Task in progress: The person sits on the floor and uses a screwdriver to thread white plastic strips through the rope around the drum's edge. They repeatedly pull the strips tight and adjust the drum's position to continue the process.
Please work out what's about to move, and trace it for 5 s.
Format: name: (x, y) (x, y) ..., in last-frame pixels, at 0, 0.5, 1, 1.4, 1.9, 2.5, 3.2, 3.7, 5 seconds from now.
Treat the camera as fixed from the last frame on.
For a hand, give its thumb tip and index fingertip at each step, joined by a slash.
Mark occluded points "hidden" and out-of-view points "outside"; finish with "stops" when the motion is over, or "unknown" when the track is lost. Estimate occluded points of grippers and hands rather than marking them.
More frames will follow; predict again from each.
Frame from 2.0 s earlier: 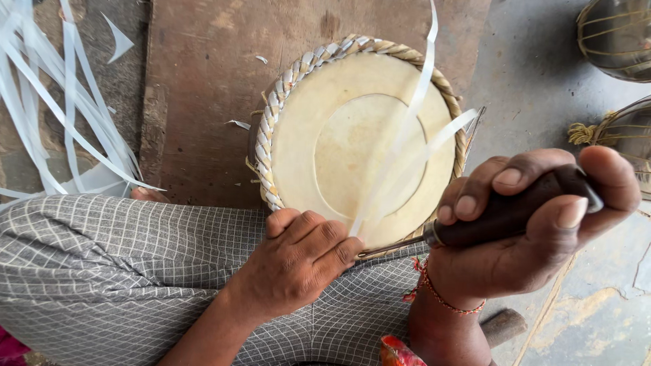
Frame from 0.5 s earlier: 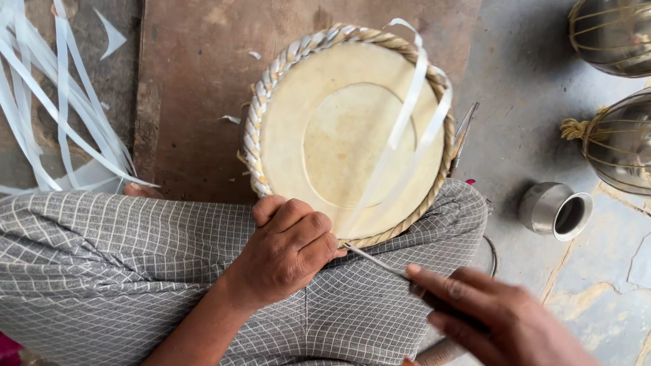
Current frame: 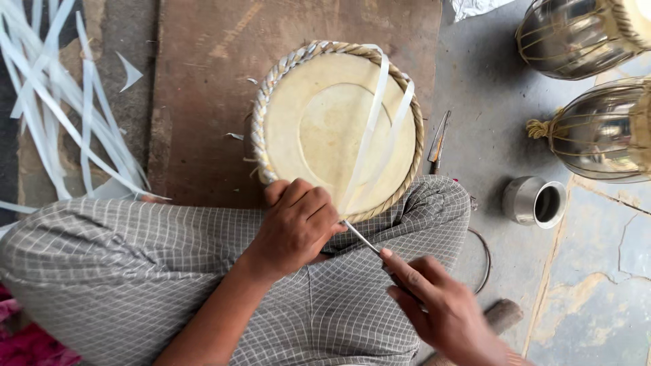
metal tabla drum with cream head and braided rim: (337, 132) (341, 149) (360, 154) stops
screwdriver with dark wooden handle: (389, 264) (357, 254) (354, 263) (366, 300) (369, 296) (369, 272) (368, 271) (354, 267) (364, 277)
white plastic strip: (372, 117) (372, 117) (382, 102) (401, 298) (374, 253) (319, 243) (357, 235) (310, 159) (311, 168)
left hand: (344, 232)/(334, 222) (346, 230)/(341, 218) (380, 134)/(363, 124) (395, 274)/(393, 274) (393, 296)/(384, 285) (372, 289)/(378, 273) (396, 317)/(389, 304) (336, 208)/(320, 217) (364, 239)/(356, 236)
right hand: (392, 295)/(387, 251) (356, 283)/(359, 242) (362, 279)/(352, 242) (397, 280)/(382, 285) (396, 307)/(373, 303) (384, 313)/(364, 306) (383, 299)/(376, 307) (345, 299)/(358, 254) (363, 276)/(379, 249)

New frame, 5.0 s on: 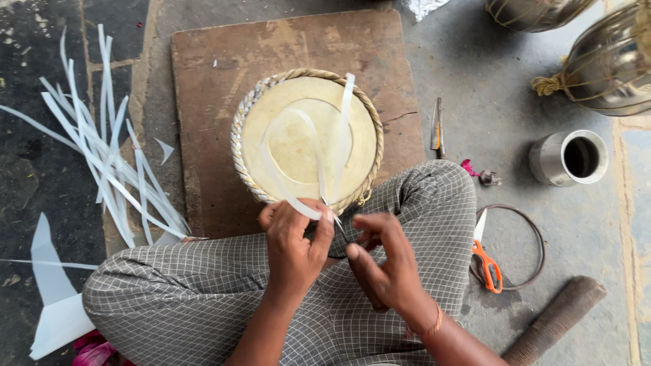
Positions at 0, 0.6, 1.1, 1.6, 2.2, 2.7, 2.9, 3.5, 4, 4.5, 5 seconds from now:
metal tabla drum with cream head and braided rim: (307, 142) (307, 142) (307, 142) (307, 148) (308, 149) (303, 142) (301, 139) (303, 146) (293, 144) (284, 138) (283, 134)
screwdriver with dark wooden handle: (353, 253) (355, 256) (348, 256) (407, 276) (373, 318) (373, 318) (373, 318) (373, 318) (431, 288) (327, 126) (288, 119)
white plastic strip: (271, 168) (252, 178) (270, 167) (311, 186) (324, 164) (404, 269) (367, 239) (397, 250) (354, 258) stops
left hand: (330, 214)/(325, 214) (322, 211)/(311, 214) (320, 202)/(310, 201) (326, 213)/(315, 203) (320, 213)/(317, 205) (320, 224)/(318, 206) (324, 220)/(316, 203) (323, 225)/(315, 214) (329, 228)/(324, 211) (317, 222)/(318, 221) (321, 224)/(318, 227)
right hand: (347, 251)/(355, 224) (368, 234)/(366, 234) (339, 270)/(334, 243) (417, 305)/(409, 278) (328, 222)/(332, 214) (407, 224)/(392, 225) (356, 236)/(356, 248) (453, 257)/(457, 239) (461, 309)/(441, 260) (395, 92)/(387, 78) (355, 67)/(331, 88)

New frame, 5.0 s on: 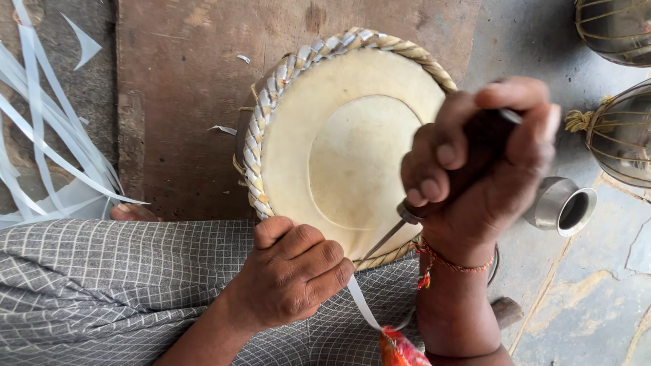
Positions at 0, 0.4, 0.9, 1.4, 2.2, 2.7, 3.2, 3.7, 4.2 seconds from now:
metal tabla drum with cream head and braided rim: (354, 147) (354, 146) (357, 149) (355, 151) (405, 219) stops
screwdriver with dark wooden handle: (437, 188) (405, 182) (460, 303) (397, 311) outside outside outside outside (391, 335)
white plastic strip: (422, 168) (422, 168) (422, 168) (422, 168) (465, 194) (497, 302) (401, 334) (432, 276) (379, 98)
left hand: (351, 272)/(344, 274) (346, 269)/(342, 270) (343, 260)/(345, 269) (346, 252)/(341, 254) (408, 242)/(398, 240) (385, 248)/(367, 245) outside/(414, 360) outside (358, 231)/(339, 238)
right hand: (559, 118)/(483, 123) (493, 135)/(437, 170) (481, 325)/(460, 283) (393, 330)/(405, 291) (417, 295)/(391, 274) outside/(481, 357) (404, 365)/(387, 354) (390, 354)/(391, 342) (356, 316)/(368, 273)

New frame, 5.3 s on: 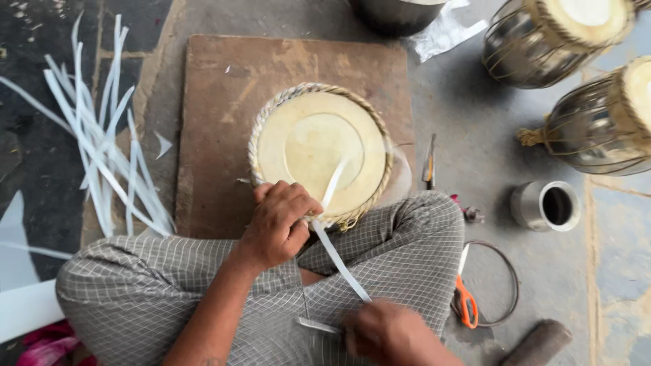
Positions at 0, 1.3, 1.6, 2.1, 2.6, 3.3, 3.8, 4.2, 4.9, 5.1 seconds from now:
metal tabla drum with cream head and braided rim: (320, 155) (318, 148) (318, 152) (305, 147) (305, 127) (302, 118) (302, 116) (304, 123) (310, 142) (307, 146)
screwdriver with dark wooden handle: (341, 330) (341, 330) (341, 330) (361, 327) (380, 186) (374, 185) (359, 188) (340, 178) (341, 218) (341, 218)
white plastic strip: (460, 363) (460, 363) (342, 285) (364, 124) (364, 124) (364, 124) (364, 124) (364, 124) (367, 166) (378, 190)
white plastic strip: (341, 264) (345, 257) (336, 260) (371, 176) stops
left hand: (304, 225)/(317, 213) (310, 225)/(312, 212) (317, 219)/(319, 213) (322, 125)/(307, 132) (331, 116)/(324, 117) (346, 139)/(320, 118) (338, 143)/(315, 119) (338, 139)/(313, 126) (339, 173)/(335, 173) (339, 175)/(335, 174)
right hand: (357, 340)/(356, 321) (348, 261)/(347, 280) (340, 277)/(335, 262) (380, 310)/(374, 308) (385, 214)/(392, 174) (387, 203)/(384, 177) (374, 192)/(359, 174) (339, 205)/(350, 177) (345, 198)/(368, 178) (360, 197)/(381, 183)

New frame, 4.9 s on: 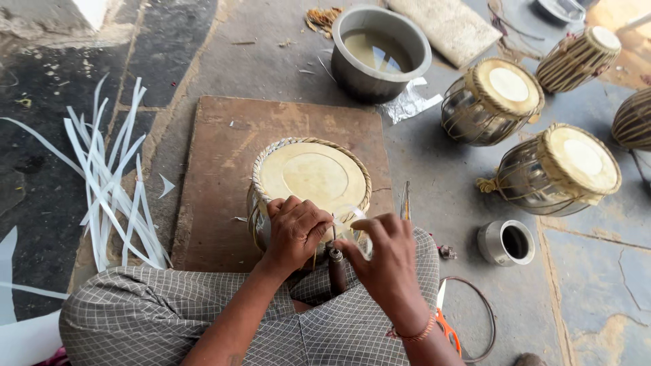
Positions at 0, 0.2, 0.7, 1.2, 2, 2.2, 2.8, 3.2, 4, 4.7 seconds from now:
white plastic strip: (356, 216) (366, 235) (481, 264) (293, 204) (290, 184) (292, 180) (298, 157) (312, 94) (370, 293) (344, 230)
left hand: (332, 222)/(329, 222) (332, 224)/(329, 223) (326, 207)/(322, 206) (343, 229)/(337, 220) (328, 220)/(323, 216) (328, 220)/(324, 216) (334, 201)/(326, 192) (321, 192)/(323, 180) (331, 230)/(330, 214) (330, 232)/(329, 227)
right hand: (338, 243)/(357, 226) (350, 242)/(368, 230) (495, 268)/(492, 260) (342, 226)/(343, 220) (321, 281)/(338, 262) (320, 281)/(337, 261) (331, 268)/(331, 238) (343, 314)/(339, 289) (409, 359)/(416, 360) (335, 255)/(346, 258)

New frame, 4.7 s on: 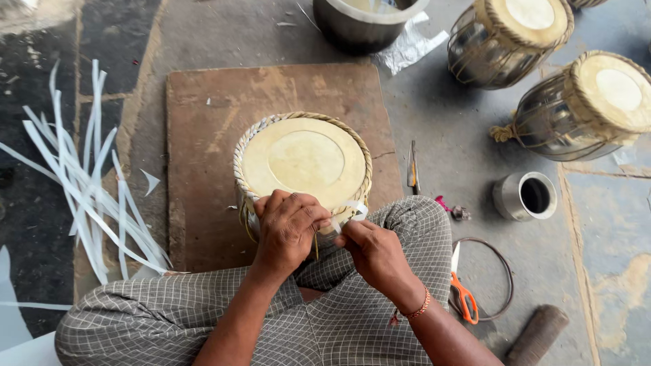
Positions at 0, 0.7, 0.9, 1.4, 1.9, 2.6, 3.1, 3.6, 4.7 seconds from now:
screwdriver with dark wooden handle: hidden hidden (396, 335) (390, 243) (392, 232) (367, 231) (347, 266) (353, 274) (353, 274)
white plastic strip: (341, 232) (397, 287) (397, 287) (397, 287) (397, 287) (397, 287) (397, 287) (397, 287) hidden
white plastic strip: (359, 209) (359, 209) (359, 209) (359, 209) (359, 209) (359, 209) (359, 209) (514, 296) (258, 155)
left hand: (329, 220)/(327, 216) (341, 209)/(327, 204) (335, 197)/(320, 201) (336, 191)/(323, 192) (352, 207)/(322, 192) (342, 201)/(311, 192) (335, 227)/(325, 222) (328, 224)/(323, 225) (335, 221)/(325, 222)
right hand: (339, 241)/(351, 242) (387, 358)/(385, 359) (412, 359)/(395, 338) (398, 271)/(399, 232) (405, 261)/(392, 230) (368, 257)/(371, 217) (347, 289)/(353, 254) (530, 300)/(518, 282) (345, 227)/(356, 204)

